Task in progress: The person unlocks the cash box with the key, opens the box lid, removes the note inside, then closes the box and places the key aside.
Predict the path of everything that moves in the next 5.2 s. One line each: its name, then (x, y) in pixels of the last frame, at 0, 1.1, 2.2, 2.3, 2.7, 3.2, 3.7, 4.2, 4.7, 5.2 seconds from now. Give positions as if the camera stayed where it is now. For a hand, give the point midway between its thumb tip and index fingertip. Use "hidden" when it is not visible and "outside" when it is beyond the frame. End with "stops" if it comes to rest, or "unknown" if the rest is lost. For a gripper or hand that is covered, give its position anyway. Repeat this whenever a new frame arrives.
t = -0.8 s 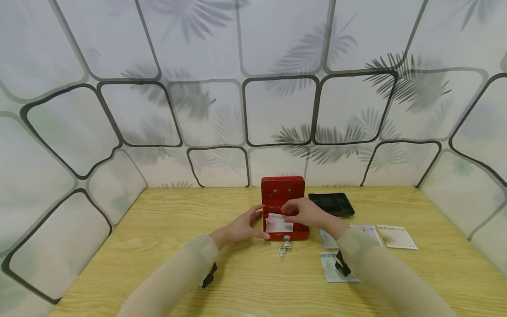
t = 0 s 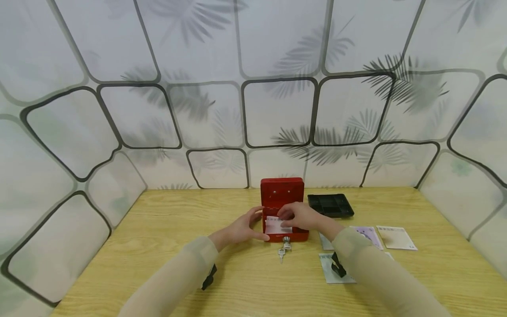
pink banknote: (278, 225) (279, 224) (279, 222) (279, 221) (281, 217) (291, 212) (315, 212) (355, 224) (395, 239) (421, 250)
right hand: (279, 221) (277, 216) (277, 214) (277, 213) (279, 206) (289, 200) (313, 199) (353, 210) (392, 223) (414, 233)

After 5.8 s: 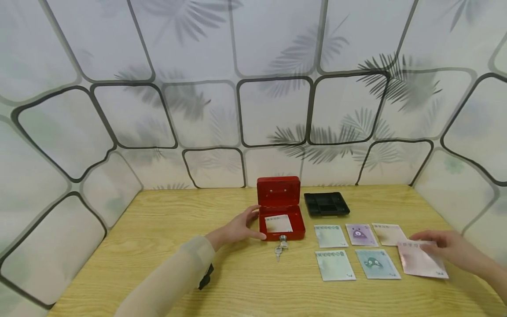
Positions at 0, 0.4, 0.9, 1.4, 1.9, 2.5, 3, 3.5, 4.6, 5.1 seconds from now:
right hand: (412, 243) (409, 249) (408, 248) (393, 236) (339, 221) (292, 213) (277, 216) stops

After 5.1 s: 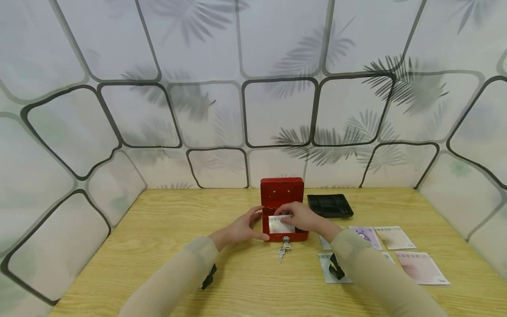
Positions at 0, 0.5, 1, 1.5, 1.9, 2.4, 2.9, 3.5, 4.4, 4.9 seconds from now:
tan banknote: (281, 225) (282, 223) (285, 218) (297, 216) (326, 219) (384, 232) (437, 245) (463, 262) (457, 267) (458, 265)
right hand: (277, 218) (277, 216) (280, 208) (292, 204) (320, 206) (375, 216) (426, 227) (449, 244) (443, 251) (427, 235)

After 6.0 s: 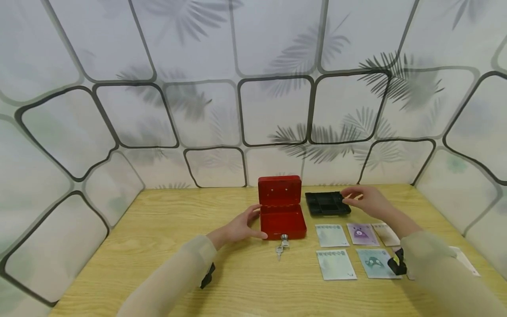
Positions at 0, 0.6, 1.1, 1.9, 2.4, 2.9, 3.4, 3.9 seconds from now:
black coin tray: (327, 203) (327, 203) (325, 204) (328, 201) (325, 201) (308, 208) (286, 214) (281, 218)
right hand: (341, 197) (322, 201) (322, 205) (327, 202) (324, 203) (306, 210) (285, 216) (278, 219)

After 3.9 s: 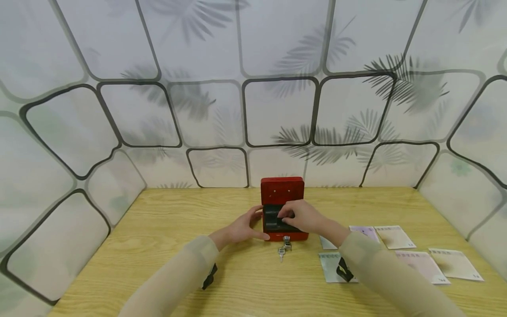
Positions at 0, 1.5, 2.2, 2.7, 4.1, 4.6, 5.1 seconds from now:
right hand: (280, 220) (288, 209) (308, 179) (300, 180) (303, 223) (303, 229) (304, 229)

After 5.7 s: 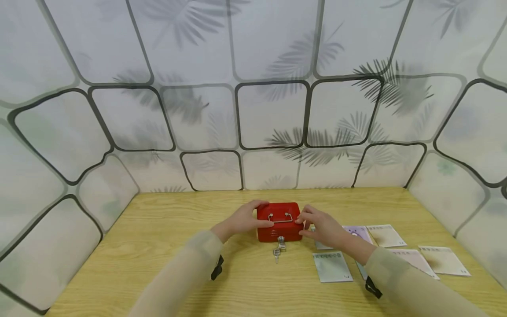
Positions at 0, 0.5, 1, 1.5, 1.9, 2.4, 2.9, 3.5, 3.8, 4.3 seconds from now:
right hand: (297, 230) (297, 229) (297, 228) (296, 228) (294, 227) (285, 244) (281, 245) stops

